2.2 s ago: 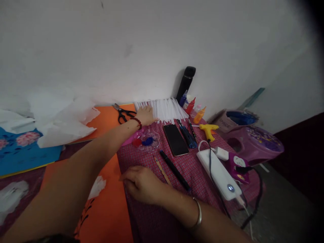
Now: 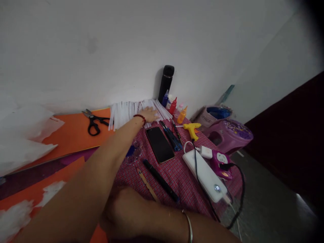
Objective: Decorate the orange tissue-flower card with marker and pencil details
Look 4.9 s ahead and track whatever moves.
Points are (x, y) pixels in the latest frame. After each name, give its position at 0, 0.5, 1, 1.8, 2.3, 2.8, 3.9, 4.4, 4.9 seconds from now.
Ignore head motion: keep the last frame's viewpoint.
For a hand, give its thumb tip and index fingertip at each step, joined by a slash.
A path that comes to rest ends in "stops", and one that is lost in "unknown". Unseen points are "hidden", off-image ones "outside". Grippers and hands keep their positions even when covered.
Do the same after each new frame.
stack of craft paper with orange top sheet: (73, 134) (73, 134) (73, 134) (81, 131) (80, 133) stops
orange card with white tissue flowers: (43, 209) (43, 209) (43, 209) (43, 209) (43, 209) (43, 209) (43, 209) outside outside
left hand: (161, 117)/(157, 111) (161, 113)/(157, 105) (159, 114)/(157, 111) (121, 118)/(115, 121) unknown
right hand: (99, 220)/(99, 223) (97, 221)/(91, 220) (100, 216)/(102, 219) (99, 216)/(89, 217) (98, 217)/(91, 217) (97, 217)/(90, 217) (112, 204)/(104, 203) outside/(108, 232) outside/(115, 230)

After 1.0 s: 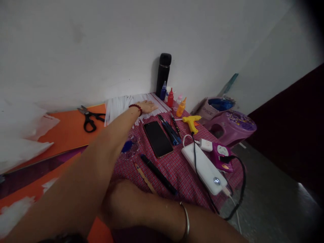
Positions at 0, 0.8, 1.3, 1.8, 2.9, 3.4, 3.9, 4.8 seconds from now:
stack of craft paper with orange top sheet: (68, 130) (76, 128) (76, 130) stops
bunch of white paper strips: (130, 107) (129, 110) hidden hidden (136, 112) stops
orange card with white tissue flowers: (33, 202) (33, 202) (33, 202) (33, 202) (33, 202) outside outside (61, 237)
large crumpled white tissue sheet: (20, 135) (20, 135) (20, 135) (20, 135) (20, 135) (20, 135) (20, 135) outside
left hand: (157, 108)/(155, 105) (117, 114)/(111, 117) unknown
right hand: (98, 211)/(101, 213) (96, 211)/(88, 212) (96, 211)/(89, 212) (95, 212)/(89, 212) (110, 199)/(101, 199) outside/(107, 225) (118, 242)/(114, 223) outside/(113, 229)

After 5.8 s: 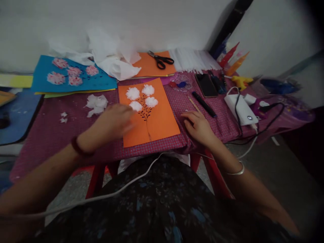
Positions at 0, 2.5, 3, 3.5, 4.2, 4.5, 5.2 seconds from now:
right hand: (186, 120)/(180, 116) (288, 116)/(289, 125) unknown

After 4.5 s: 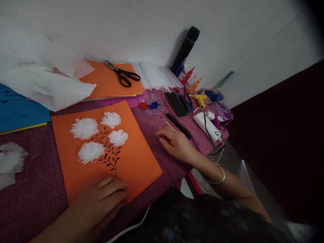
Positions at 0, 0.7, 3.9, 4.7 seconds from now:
wooden pencil: (170, 126) (172, 126) (174, 99) (166, 104)
right hand: (162, 138)/(157, 137) (177, 133)/(172, 128) (179, 94)/(176, 98) (171, 100)/(166, 102)

